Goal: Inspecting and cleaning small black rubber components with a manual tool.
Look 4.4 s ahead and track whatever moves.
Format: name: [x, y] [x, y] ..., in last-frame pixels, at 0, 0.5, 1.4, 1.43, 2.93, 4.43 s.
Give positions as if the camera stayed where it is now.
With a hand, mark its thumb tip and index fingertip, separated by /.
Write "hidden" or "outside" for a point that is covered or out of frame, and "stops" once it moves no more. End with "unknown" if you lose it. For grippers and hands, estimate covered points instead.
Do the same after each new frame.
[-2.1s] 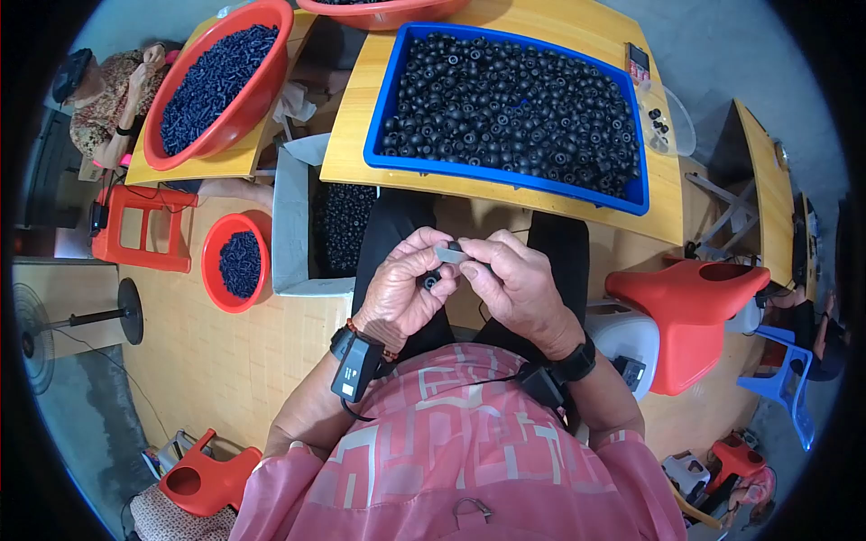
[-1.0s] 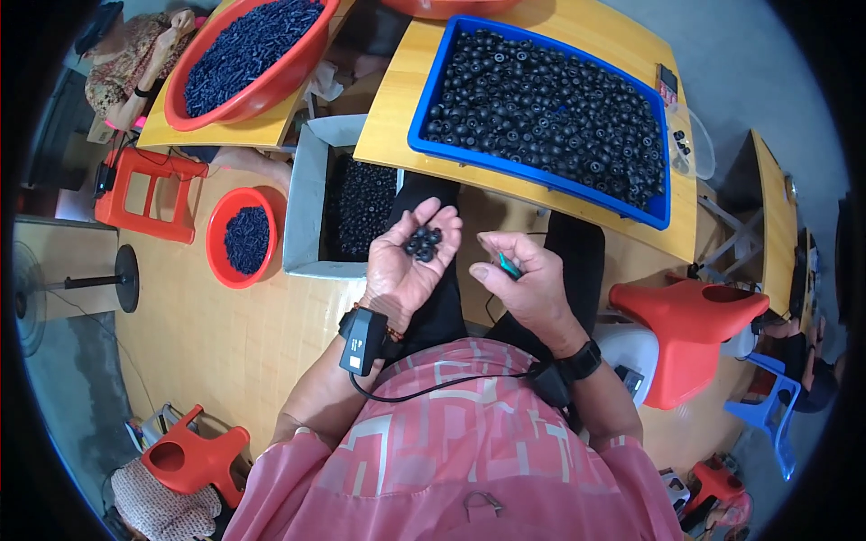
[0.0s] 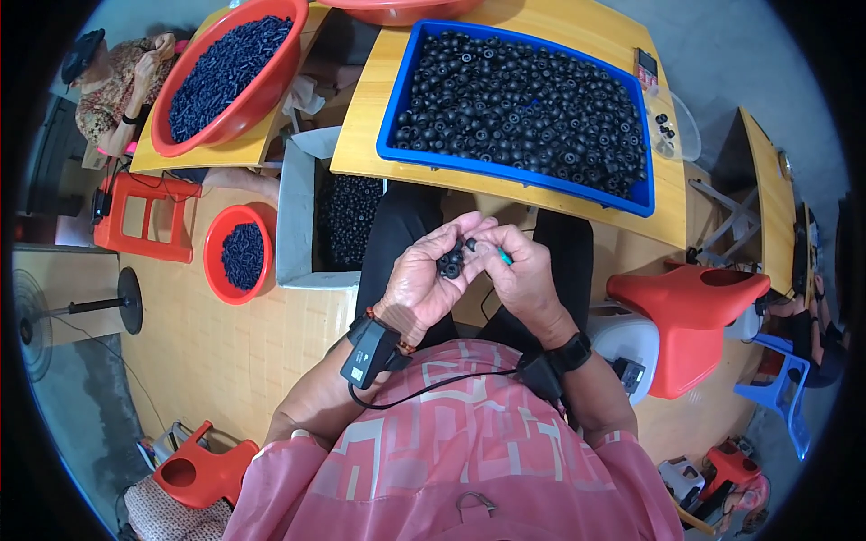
small knife with green handle: [501, 253] [487, 267] [507, 251] [507, 252] [483, 253] [494, 265]
left hand: [447, 225]/[477, 216] [451, 230]/[479, 223] [457, 234]/[468, 233] [457, 234]/[468, 233] [450, 240]/[461, 232] [454, 238]/[461, 232]

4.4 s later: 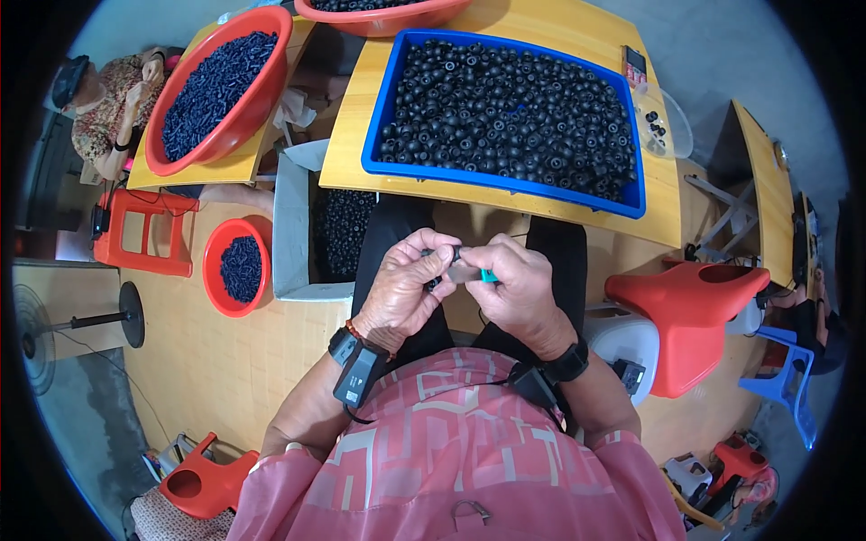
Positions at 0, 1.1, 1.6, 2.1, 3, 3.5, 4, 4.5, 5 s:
small knife with green handle: [483, 275] [497, 265] [480, 257] [466, 272] [479, 280] [496, 264] [502, 254] [512, 251] [477, 268]
handful of black rubber parts: [432, 281] [435, 285] [402, 286] [397, 256] [448, 283] [449, 278] [448, 283] [450, 284] [439, 279]
small black rubber part: [453, 253] [463, 256] [423, 254] hidden hidden hidden hidden hidden hidden
left hand: [443, 248]/[450, 242] [448, 254]/[448, 251] [405, 253]/[407, 250] [377, 232]/[401, 219] [444, 249]/[460, 242] [442, 247]/[455, 248] [448, 250]/[462, 253] [449, 255]/[462, 254] [437, 248]/[447, 248]
right hand: [466, 273]/[469, 256] [470, 270]/[471, 255] [456, 261]/[459, 265] [442, 273]/[447, 262] [470, 279]/[468, 259] [468, 261]/[470, 243] [474, 257]/[477, 253] [486, 260]/[482, 256] [476, 271]/[474, 255]

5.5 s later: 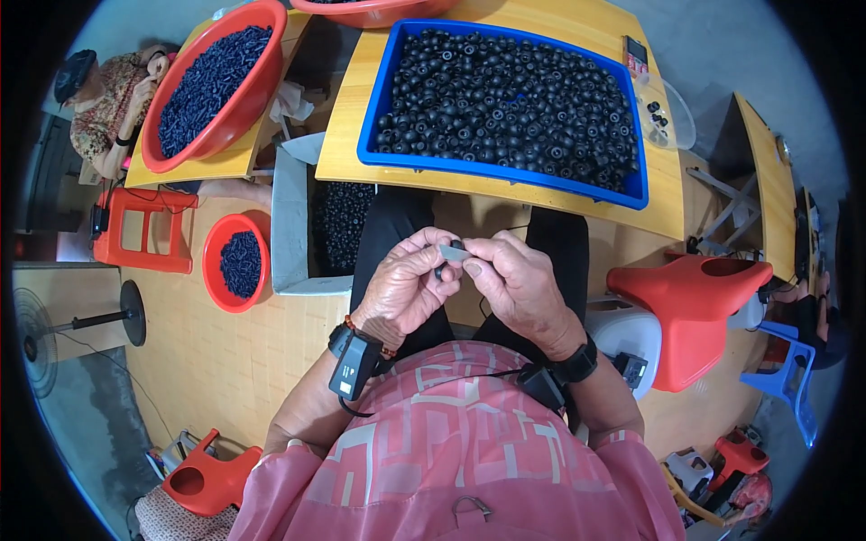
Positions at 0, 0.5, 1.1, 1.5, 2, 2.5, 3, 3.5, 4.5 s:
small knife with green handle: [472, 258] [470, 258] [493, 252] [490, 241] [501, 253] [495, 260] [495, 252] [489, 250] [488, 228]
right hand: [472, 266]/[472, 247] [470, 267]/[470, 250] [468, 255]/[471, 239] [472, 245]/[469, 250] [472, 256]/[476, 243] [467, 267]/[463, 249] [470, 254]/[472, 246] [477, 258]/[478, 233] [488, 238]/[487, 221]

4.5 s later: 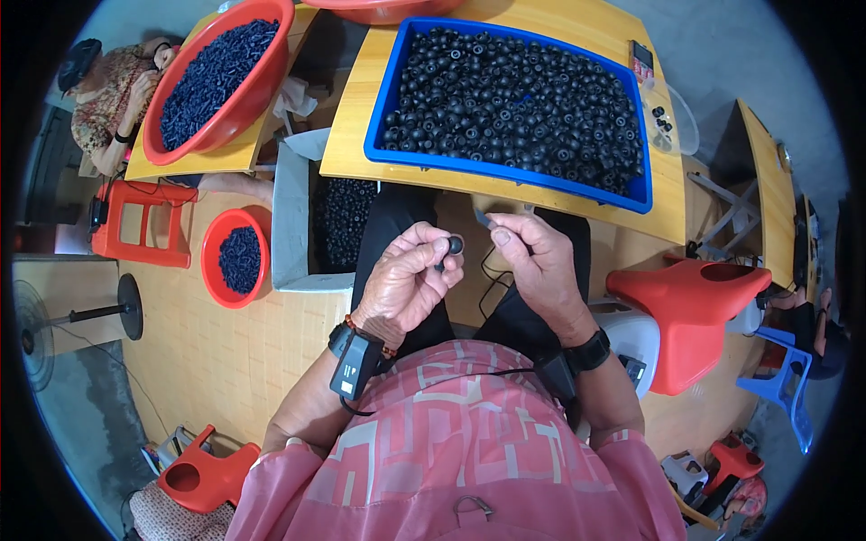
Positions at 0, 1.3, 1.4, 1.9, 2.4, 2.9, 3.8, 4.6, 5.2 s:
small knife with green handle: [492, 227] [474, 264] [476, 264] [492, 260] [500, 252] [500, 244] [475, 257] [476, 243] [493, 252]
handful of black rubber parts: [440, 265] [425, 257] [427, 256] [422, 258] [441, 271] [444, 274] [441, 268] [432, 270] [444, 269]
left hand: [438, 242]/[440, 238] [416, 220]/[453, 206] [421, 222]/[455, 205] [421, 225]/[445, 219] [446, 241]/[453, 236] [453, 245]/[458, 243] [441, 243]/[451, 232] [438, 244]/[446, 237] [447, 242]/[452, 231]
right hand: [493, 238]/[492, 221] [448, 267]/[455, 245] [451, 266]/[459, 241] [465, 264]/[473, 243] [469, 252]/[471, 237] [478, 251]/[477, 250] [473, 264]/[473, 243] [478, 253]/[476, 232] [467, 259]/[471, 239]

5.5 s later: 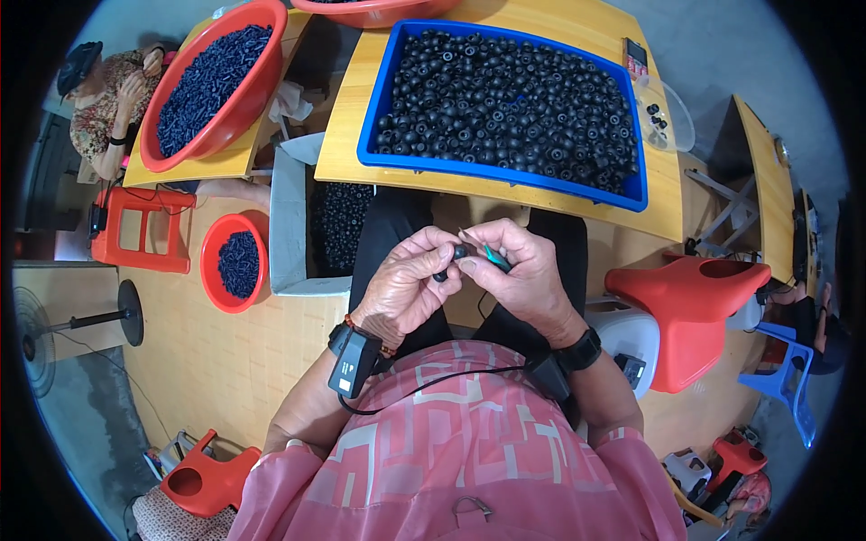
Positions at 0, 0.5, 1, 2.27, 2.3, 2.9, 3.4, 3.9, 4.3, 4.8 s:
small knife with green handle: [491, 256] [487, 241] [481, 252] [468, 257] [468, 257] [468, 248] [466, 249] [474, 265] [477, 262] [487, 257]
handful of black rubber parts: [440, 275] [442, 275] [438, 270] [433, 268] [433, 267] [431, 269] [346, 252] [424, 246] [435, 251] [440, 272]
left hand: [441, 245]/[449, 241] [447, 251]/[449, 241] [438, 246]/[448, 234] [431, 244]/[441, 237] [431, 244]/[441, 236] [431, 245]/[437, 240] [333, 230]/[348, 218] [408, 219]/[448, 211] [425, 227]/[459, 213] [443, 244]/[454, 237]

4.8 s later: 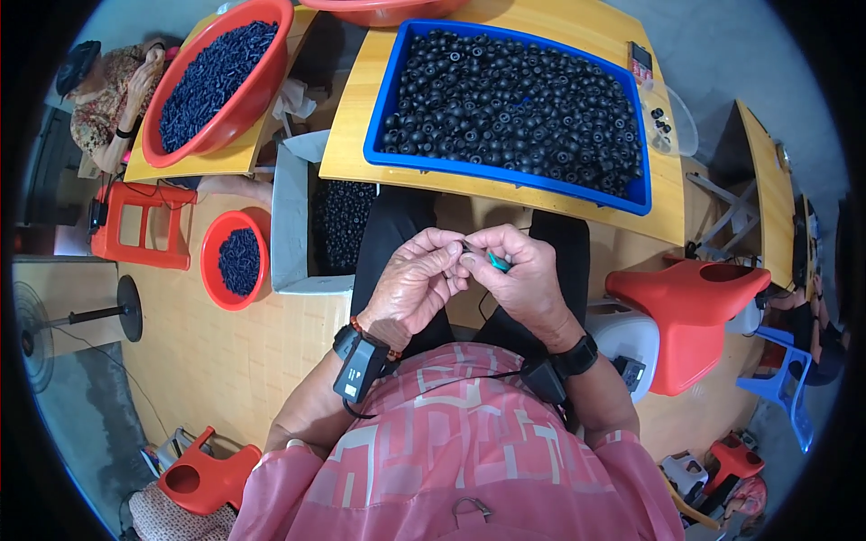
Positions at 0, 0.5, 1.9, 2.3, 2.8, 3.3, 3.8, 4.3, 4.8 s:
small knife with green handle: [492, 258] [501, 249] [475, 256] [502, 247] [486, 265] [496, 255] [497, 256] [477, 257] [472, 257]
right hand: [471, 257]/[472, 245] [478, 252]/[476, 247] [475, 263]/[473, 243] [488, 251]/[487, 234] [469, 266]/[474, 254] [466, 258]/[474, 245] [473, 261]/[475, 244] stops

